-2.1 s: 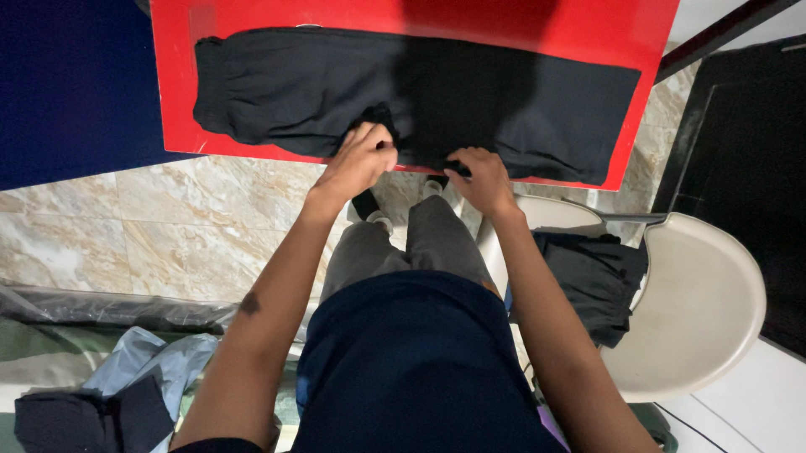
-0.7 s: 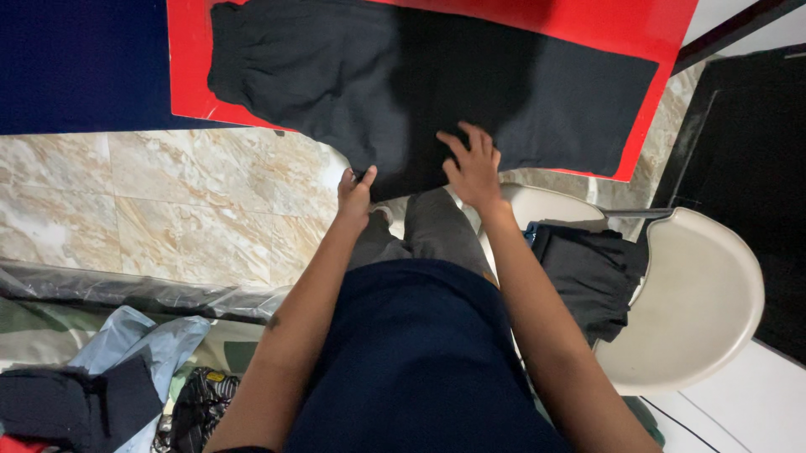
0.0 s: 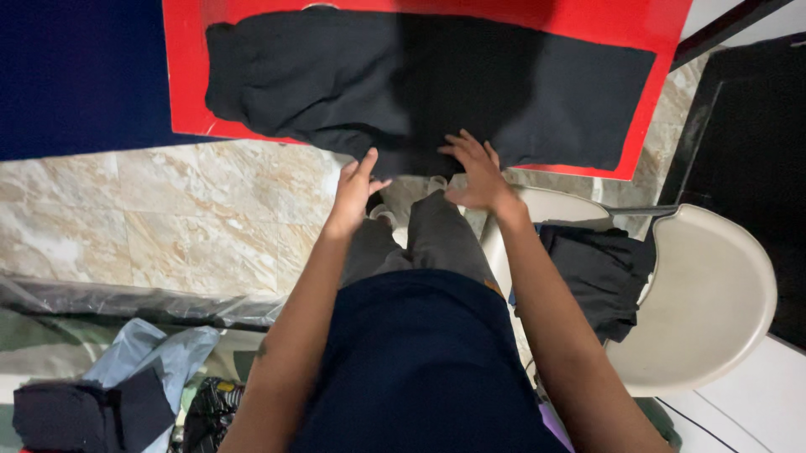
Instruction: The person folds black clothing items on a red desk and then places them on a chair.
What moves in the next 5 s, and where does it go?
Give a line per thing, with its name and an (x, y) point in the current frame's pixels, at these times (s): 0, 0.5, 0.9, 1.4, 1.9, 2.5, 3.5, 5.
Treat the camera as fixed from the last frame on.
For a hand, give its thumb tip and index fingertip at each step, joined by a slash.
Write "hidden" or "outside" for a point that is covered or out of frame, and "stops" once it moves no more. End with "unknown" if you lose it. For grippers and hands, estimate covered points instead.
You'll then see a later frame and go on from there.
black trousers: (426, 91) (438, 83) (429, 82) (419, 86) (419, 85) (413, 83) (445, 97) (355, 82)
left hand: (373, 150)/(377, 167) (411, 141)/(412, 107) (420, 145)/(414, 110) (331, 171)/(329, 146) (220, 96)/(221, 109) (221, 90)/(198, 88) (513, 175)/(547, 134) (270, 100)/(239, 83)
right hand: (448, 190)/(444, 151) (500, 137)/(510, 122) (472, 167)/(477, 134) (412, 170)/(405, 133) (329, 186)/(316, 133) (426, 149)/(428, 129) (551, 149)/(539, 151) (301, 133)/(297, 101)

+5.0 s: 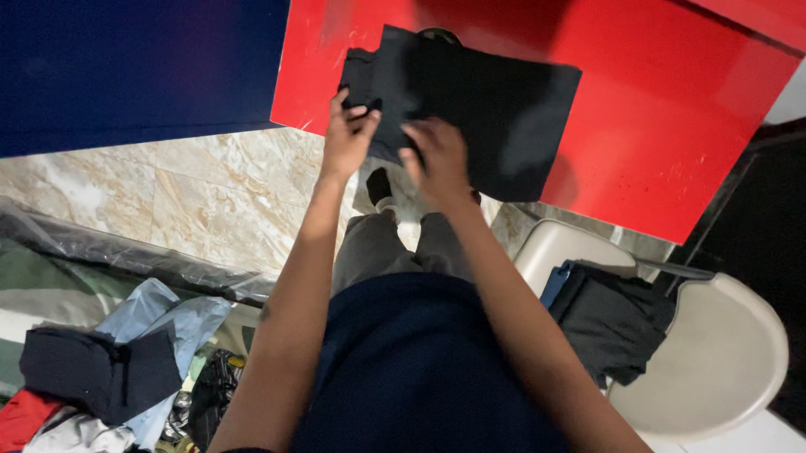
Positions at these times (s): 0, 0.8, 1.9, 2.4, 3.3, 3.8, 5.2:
black trousers: (463, 116) (436, 116) (423, 92) (527, 190) (567, 310) (567, 314) hidden
left hand: (373, 114)/(343, 90) (361, 138)/(328, 142) (406, 149)/(399, 118) (533, 169)/(525, 154) (632, 327)/(669, 330) (630, 354)/(646, 364) outside
right hand: (406, 156)/(412, 127) (545, 149)/(550, 141) (398, 159)/(427, 115) (615, 236)/(605, 216) (612, 359)/(622, 385) (617, 364)/(645, 382) outside

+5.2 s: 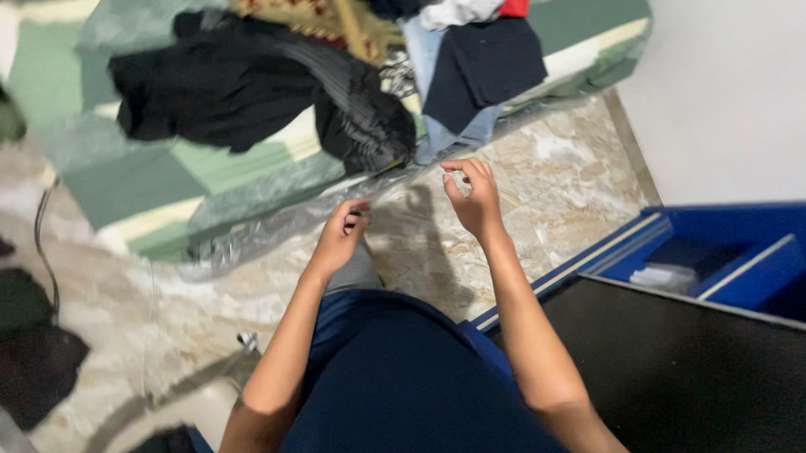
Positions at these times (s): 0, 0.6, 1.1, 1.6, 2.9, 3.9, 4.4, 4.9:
dark navy garment: (485, 69) (485, 69) (480, 59) (501, 33) (505, 414) (517, 414) (502, 438) (483, 423)
left hand: (367, 220)/(367, 205) (462, 103)/(455, 110) (470, 108)/(468, 105) (486, 70)/(479, 52) (467, 362)/(473, 350) (539, 385)/(553, 394) (535, 432)/(517, 428) outside
right hand: (446, 177)/(444, 166) (519, 95)/(525, 93) (474, 100)/(480, 84) (516, 65)/(521, 54) outside (487, 451)/(508, 442) (494, 452)/outside (461, 436)/(471, 438)

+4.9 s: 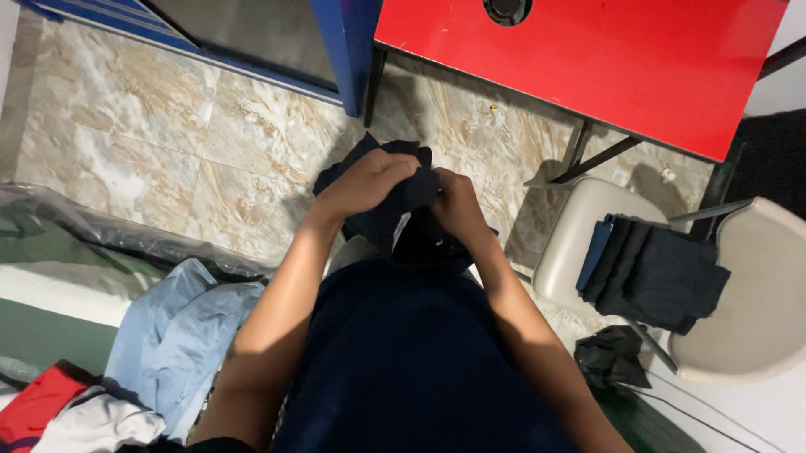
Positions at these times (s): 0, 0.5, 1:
dark navy garment: (401, 208) (421, 203) (450, 197)
left hand: (409, 165)/(415, 180) (399, 151)/(419, 128) (432, 156)/(445, 134)
right hand: (429, 192)/(425, 180) (445, 178)/(441, 167) (473, 161)/(471, 145)

